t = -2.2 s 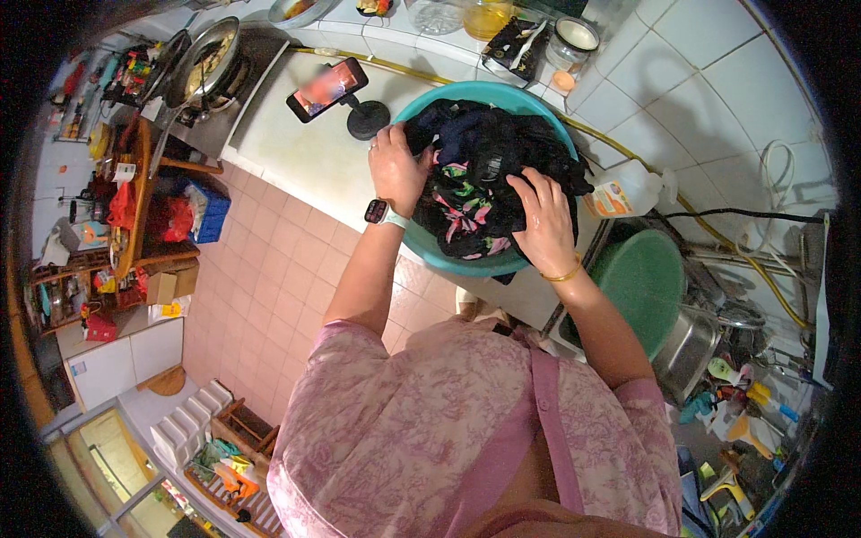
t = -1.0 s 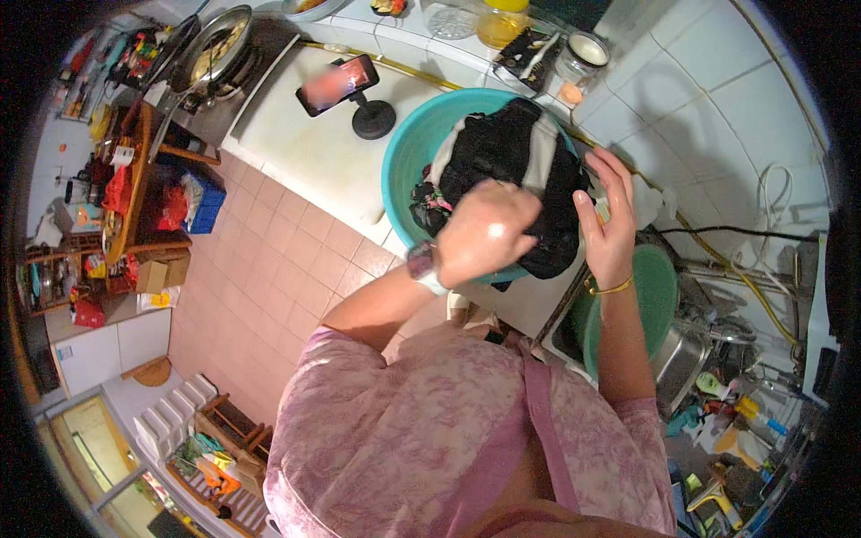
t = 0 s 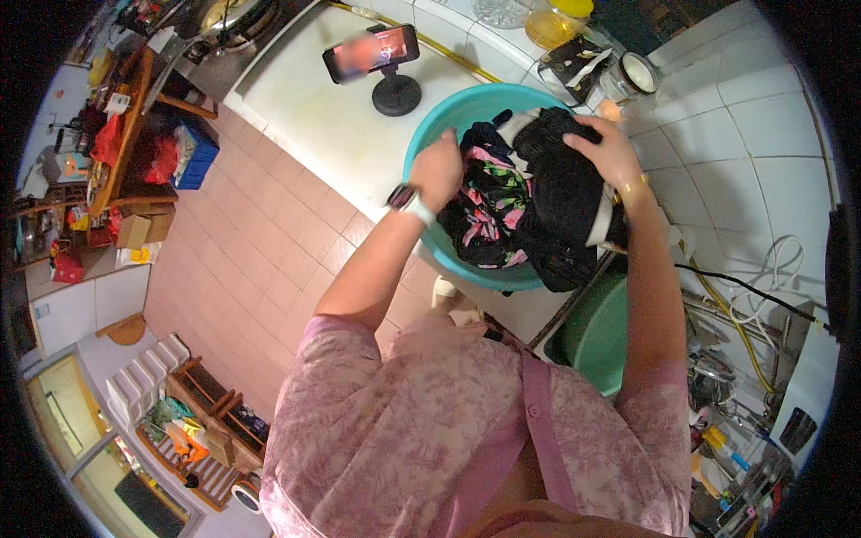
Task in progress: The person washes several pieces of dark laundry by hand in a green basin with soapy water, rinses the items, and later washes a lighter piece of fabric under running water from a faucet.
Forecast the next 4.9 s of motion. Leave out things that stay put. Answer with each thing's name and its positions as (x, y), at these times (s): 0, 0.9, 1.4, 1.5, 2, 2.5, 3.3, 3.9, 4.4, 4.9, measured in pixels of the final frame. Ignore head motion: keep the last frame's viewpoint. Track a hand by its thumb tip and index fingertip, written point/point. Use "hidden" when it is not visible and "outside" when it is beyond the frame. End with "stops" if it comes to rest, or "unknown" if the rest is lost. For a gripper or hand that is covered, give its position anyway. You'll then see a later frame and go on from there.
beige and dark red garments: hidden hidden (455, 184) (457, 191) (475, 167) (593, 320) (591, 315) (585, 306) (588, 304) (571, 299)
left hand: (451, 156)/(451, 141) (455, 168)/(445, 166) (458, 165)/(445, 170) (478, 166)/(469, 172) (426, 206)/(428, 184) (591, 296)/(595, 297) (593, 289)/(595, 292) (627, 361)/(629, 350) (571, 324)/(574, 311) (560, 265)/(566, 282)
right hand: (569, 142)/(580, 122) (494, 173)/(492, 130) (467, 196)/(450, 149) (445, 219)/(445, 159) (503, 171)/(513, 147) (607, 325)/(600, 313) (609, 272)/(603, 270) (638, 348)/(629, 342) (601, 347)/(615, 335) (562, 305)/(564, 296)

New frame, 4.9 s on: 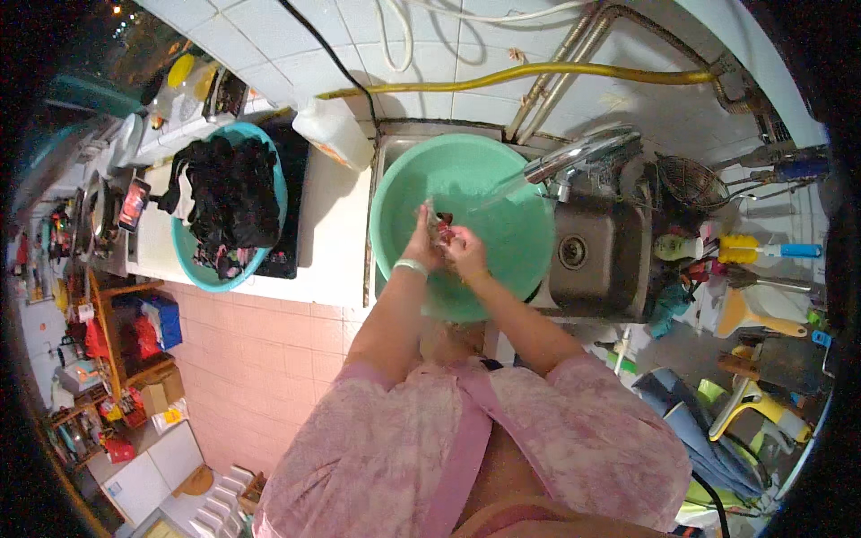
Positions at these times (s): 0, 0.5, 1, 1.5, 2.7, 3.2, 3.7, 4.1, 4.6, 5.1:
beige and dark red garments: (441, 231) (449, 218) (460, 233) (468, 247) (474, 242) (464, 250) (457, 241) (478, 234) (446, 227) (455, 235)
left hand: (420, 209)/(447, 219) (444, 213)/(458, 215) (425, 204)/(442, 202) (444, 277)/(434, 265) (462, 230)/(462, 212) (430, 242)/(420, 244) (459, 211)/(471, 215) (446, 225)/(441, 225) (432, 226)/(419, 230) (441, 237)/(446, 219)
right hand: (455, 243)/(452, 233) (458, 238)/(462, 235) (491, 241)/(489, 222) (487, 231)/(493, 222) (480, 241)/(479, 225) (483, 230)/(488, 224) (448, 261)/(462, 253) (496, 219)/(505, 213) (464, 228)/(471, 221) (434, 270)/(441, 250)

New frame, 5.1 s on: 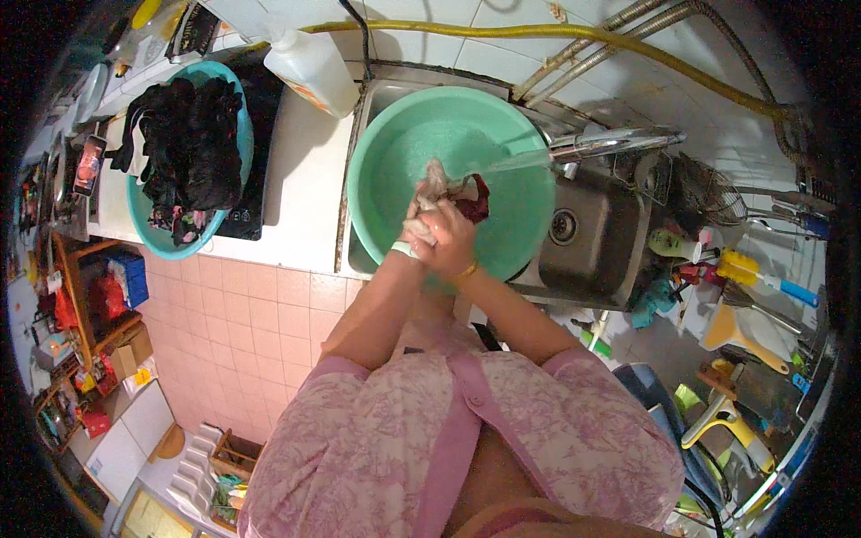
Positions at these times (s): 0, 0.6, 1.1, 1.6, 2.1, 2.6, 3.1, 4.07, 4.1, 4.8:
beige and dark red garments: (441, 199) (438, 199) (440, 206) (452, 208) (439, 206) (429, 212) (442, 202) (435, 209) stops
left hand: (422, 195)/(429, 177) (409, 185)/(390, 186) (418, 170)/(454, 180) (434, 195)/(439, 196) (410, 185)/(394, 192) (431, 173)/(452, 183) (409, 195)/(408, 195) (415, 173)/(422, 177) (413, 170)/(419, 173) (379, 219)/(393, 201)
right hand: (414, 235)/(423, 213) (457, 198)/(461, 188) (413, 240)/(428, 223) (457, 190)/(471, 174) (459, 195)/(463, 183) (412, 248)/(429, 233) (473, 194)/(487, 175) (469, 191)/(470, 185) (490, 193)/(491, 187) (549, 241)/(555, 240)

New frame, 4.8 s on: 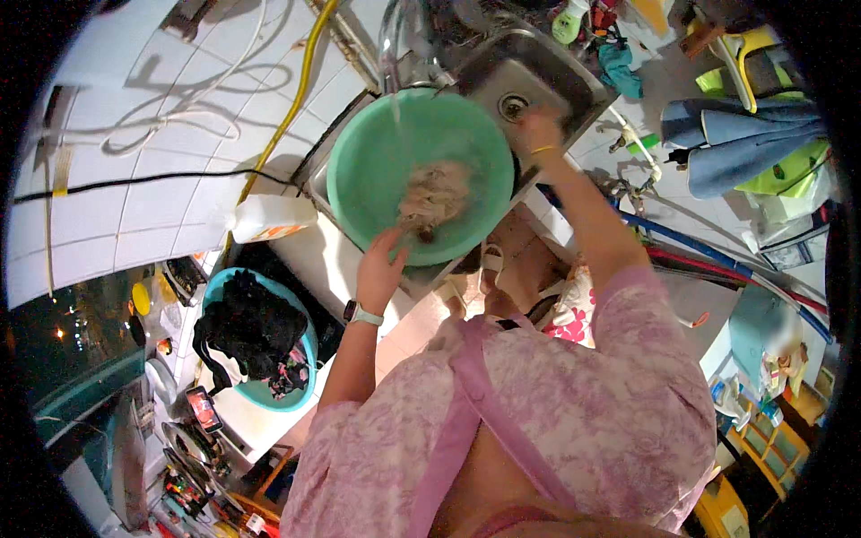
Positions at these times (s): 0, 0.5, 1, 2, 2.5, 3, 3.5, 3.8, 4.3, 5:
beige and dark red garments: (433, 198) (433, 198) (424, 202) (431, 195) (431, 195) (431, 195) (431, 195) (431, 195) (429, 195) (411, 199)
floral cushion: (574, 307) (574, 307) (574, 307) (574, 307) (574, 319) (568, 325) (577, 342) (572, 328) (595, 277) (595, 277)
left hand: (404, 251)/(398, 232) (391, 242)/(386, 225) (388, 255)/(387, 242) (402, 257)/(403, 241) (376, 283)/(379, 263) (360, 289)/(360, 269) (365, 282)/(373, 264) (377, 284)/(382, 264) (410, 244)/(408, 219) (406, 226)/(388, 218)
right hand: (515, 128)/(518, 122) (370, 165)/(367, 168) (436, 222)/(433, 211) (532, 206)/(536, 190) (542, 319)/(544, 317) (528, 319)/(529, 318) (551, 353)/(549, 351) (519, 329)/(518, 329) (521, 232)/(519, 217) (381, 220)/(383, 215)

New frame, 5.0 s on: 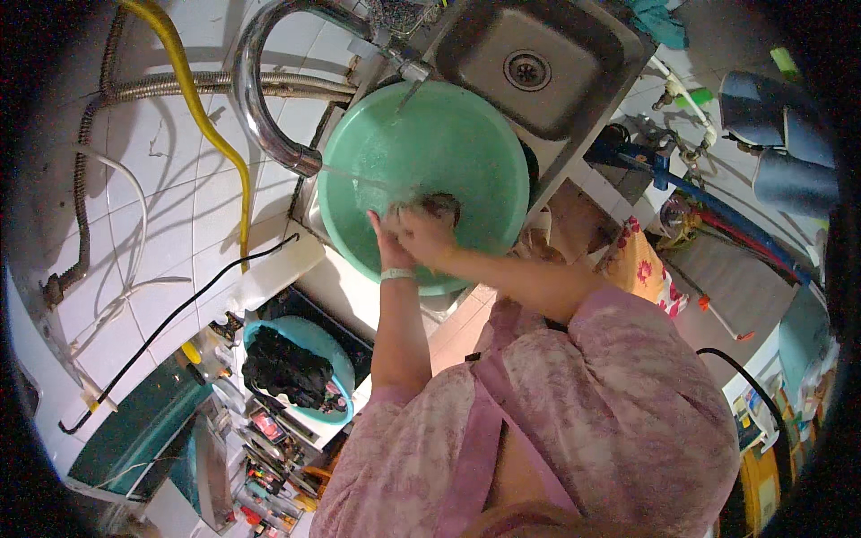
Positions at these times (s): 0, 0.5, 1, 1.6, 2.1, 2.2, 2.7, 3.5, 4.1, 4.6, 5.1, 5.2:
beige and dark red garments: (420, 214) (425, 209) (417, 207) (395, 217) (423, 218) (423, 217) (390, 223) (395, 188) (397, 200) (381, 188) stops
left hand: (428, 222)/(409, 211) (400, 209)/(413, 197) (383, 208)/(407, 198) (383, 212)/(403, 197) (390, 217)/(397, 212) (389, 216)/(398, 212) (363, 207)/(393, 188) (370, 181)/(392, 162) (361, 189)/(385, 173) (358, 191)/(381, 176) (363, 184)/(388, 168) (365, 179)/(390, 164)
right hand: (395, 233)/(398, 222) (412, 192)/(415, 182) (422, 177)/(425, 164) (376, 244)/(385, 228) (424, 187)/(424, 166) (424, 181)/(426, 163) (380, 262)/(380, 239) (375, 197)/(385, 178) (404, 170)/(401, 180) (386, 216)/(379, 196) (388, 214)/(379, 197) (386, 206)/(380, 186)

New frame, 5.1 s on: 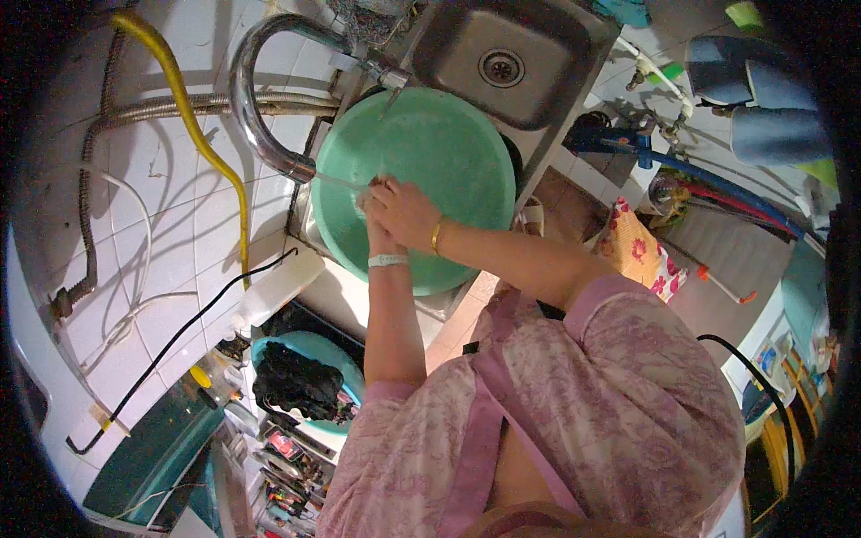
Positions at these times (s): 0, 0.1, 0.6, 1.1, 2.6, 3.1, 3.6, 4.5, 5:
beige and dark red garments: (373, 195) (371, 193) (360, 201) (397, 231) (387, 232) (405, 225) (398, 227) (393, 208) (530, 295)
left hand: (354, 195)/(377, 177) (356, 191)/(378, 173) (357, 196)/(373, 181) (376, 226)/(388, 213) (374, 207)/(380, 194) (385, 207)/(387, 202) (380, 209)/(384, 211) (348, 182)/(381, 176) (527, 300)/(530, 265)
right hand: (382, 221)/(371, 205) (379, 213)/(371, 195) (358, 194)/(362, 179) (372, 129)/(371, 116) (391, 279)/(392, 252) (410, 257)/(421, 227) (403, 257)/(414, 224) (378, 253)/(408, 214) (508, 325)/(543, 296)

